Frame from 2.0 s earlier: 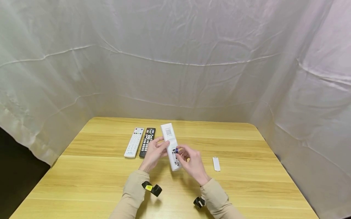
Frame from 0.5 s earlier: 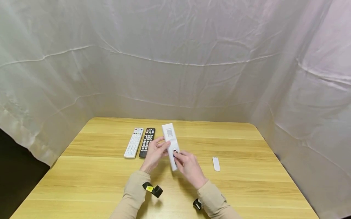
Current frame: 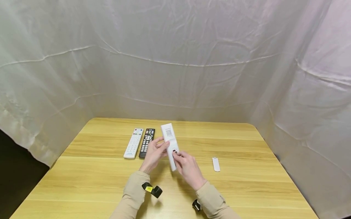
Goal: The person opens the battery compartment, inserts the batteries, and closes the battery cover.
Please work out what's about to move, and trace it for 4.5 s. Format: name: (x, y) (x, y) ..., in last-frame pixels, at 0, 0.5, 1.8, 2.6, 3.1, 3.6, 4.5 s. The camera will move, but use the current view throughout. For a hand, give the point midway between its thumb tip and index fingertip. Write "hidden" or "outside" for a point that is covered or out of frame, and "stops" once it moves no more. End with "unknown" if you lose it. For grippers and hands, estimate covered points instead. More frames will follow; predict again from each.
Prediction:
right hand: (174, 158) (174, 158) (175, 159) (174, 159) (176, 158) (186, 151) (184, 163)

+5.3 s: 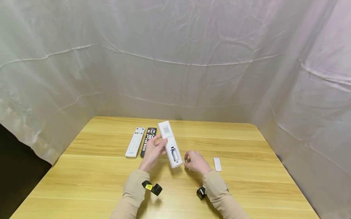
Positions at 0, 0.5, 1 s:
dark blue battery: (186, 161) (186, 156) (184, 152)
right hand: (186, 163) (186, 157) (185, 155)

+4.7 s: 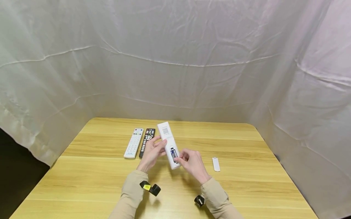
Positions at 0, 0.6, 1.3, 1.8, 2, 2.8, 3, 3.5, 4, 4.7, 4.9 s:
right hand: (178, 160) (179, 160) (180, 160) (178, 160) (179, 159) (184, 153) (188, 153) (205, 154) (212, 156) stops

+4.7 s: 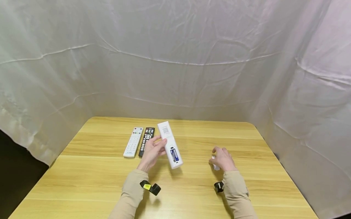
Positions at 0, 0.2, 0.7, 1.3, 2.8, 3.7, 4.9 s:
white battery cover: (216, 165) (216, 165) (216, 165) (215, 165) (194, 146) (180, 151) (176, 155)
right hand: (213, 157) (213, 158) (213, 159) (214, 160) (193, 145) (179, 149) (174, 155)

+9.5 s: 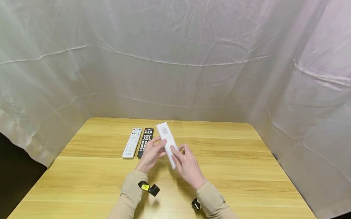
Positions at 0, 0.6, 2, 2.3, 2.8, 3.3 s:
right hand: (173, 151) (174, 150) (173, 151) (178, 152) (195, 145) (206, 140)

